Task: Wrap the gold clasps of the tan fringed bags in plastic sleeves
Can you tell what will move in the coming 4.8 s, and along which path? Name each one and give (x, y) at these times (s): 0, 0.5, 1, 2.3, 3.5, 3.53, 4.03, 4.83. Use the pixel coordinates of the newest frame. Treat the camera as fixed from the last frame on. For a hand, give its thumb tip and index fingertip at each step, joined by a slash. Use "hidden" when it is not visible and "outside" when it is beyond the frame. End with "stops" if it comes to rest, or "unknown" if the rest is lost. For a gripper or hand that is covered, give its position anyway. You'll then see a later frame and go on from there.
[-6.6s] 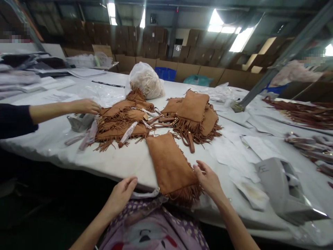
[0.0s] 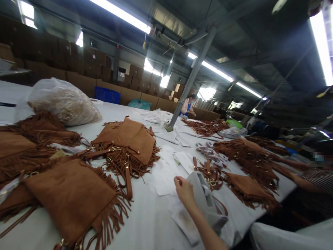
tan fringed bag: hidden hidden hidden (60, 203) (57, 203) (58, 203) (64, 208) (46, 233)
long clear plastic sleeve: hidden hidden (145, 169) (111, 247) outside outside outside outside
right hand: (174, 179)/(172, 181) (177, 170)/(178, 172) (150, 182)/(154, 186) (110, 241)/(114, 244) outside outside outside outside

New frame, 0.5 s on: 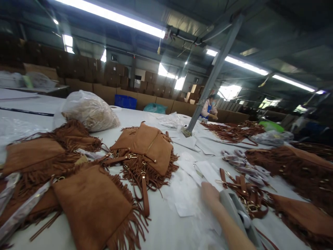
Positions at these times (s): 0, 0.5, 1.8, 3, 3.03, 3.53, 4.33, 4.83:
tan fringed bag: hidden hidden (73, 223) (71, 223) (71, 223) (77, 228) outside outside
long clear plastic sleeve: hidden (163, 184) outside outside outside outside hidden hidden
right hand: (200, 187)/(202, 188) (169, 202)/(174, 208) outside outside outside outside outside outside

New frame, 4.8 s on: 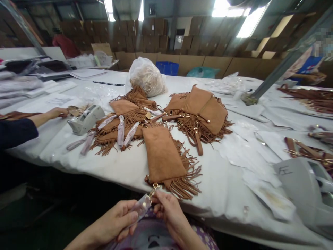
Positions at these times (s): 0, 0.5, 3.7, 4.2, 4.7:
left hand: (140, 211)/(143, 216) (145, 201)/(146, 218) unknown

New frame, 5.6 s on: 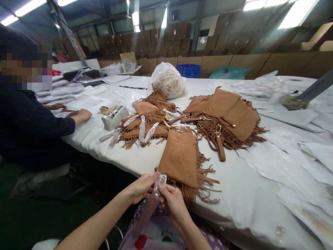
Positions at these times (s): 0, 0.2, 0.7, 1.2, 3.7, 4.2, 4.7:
tan fringed bag: (180, 157) (178, 157) (179, 156) (179, 157) hidden hidden (192, 156)
long clear plastic sleeve: (150, 206) (145, 204) (148, 206) (152, 203) hidden hidden (178, 190)
left hand: (161, 173)/(163, 185) (159, 185)/(159, 196) stops
right hand: (159, 182)/(158, 192) (157, 181)/(158, 192) (159, 173)/(163, 187) (156, 182)/(158, 189) outside unknown

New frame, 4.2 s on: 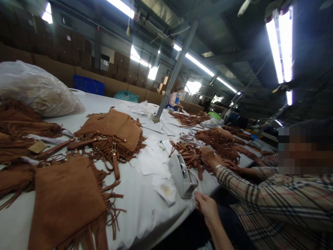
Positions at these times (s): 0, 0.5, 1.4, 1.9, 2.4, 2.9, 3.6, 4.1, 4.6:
tan fringed bag: hidden (71, 192) (65, 193) (65, 193) (69, 195) (66, 199) (59, 197) (71, 196) (73, 200)
piece of clear tape: (185, 189) (181, 204) outside hidden hidden hidden hidden hidden hidden

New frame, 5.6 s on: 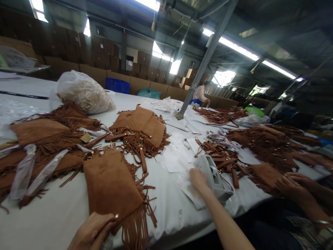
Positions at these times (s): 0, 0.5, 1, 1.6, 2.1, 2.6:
tan fringed bag: (111, 185) (108, 181) (107, 181) (107, 183) (104, 183) (102, 183)
left hand: (111, 224)/(115, 217) (127, 198)/(128, 201) (125, 198)/(126, 206) (123, 201)/(128, 201) unknown
right hand: (188, 172)/(190, 173) (191, 166)/(193, 172) (173, 170)/(173, 174) (190, 185)/(192, 189) unknown

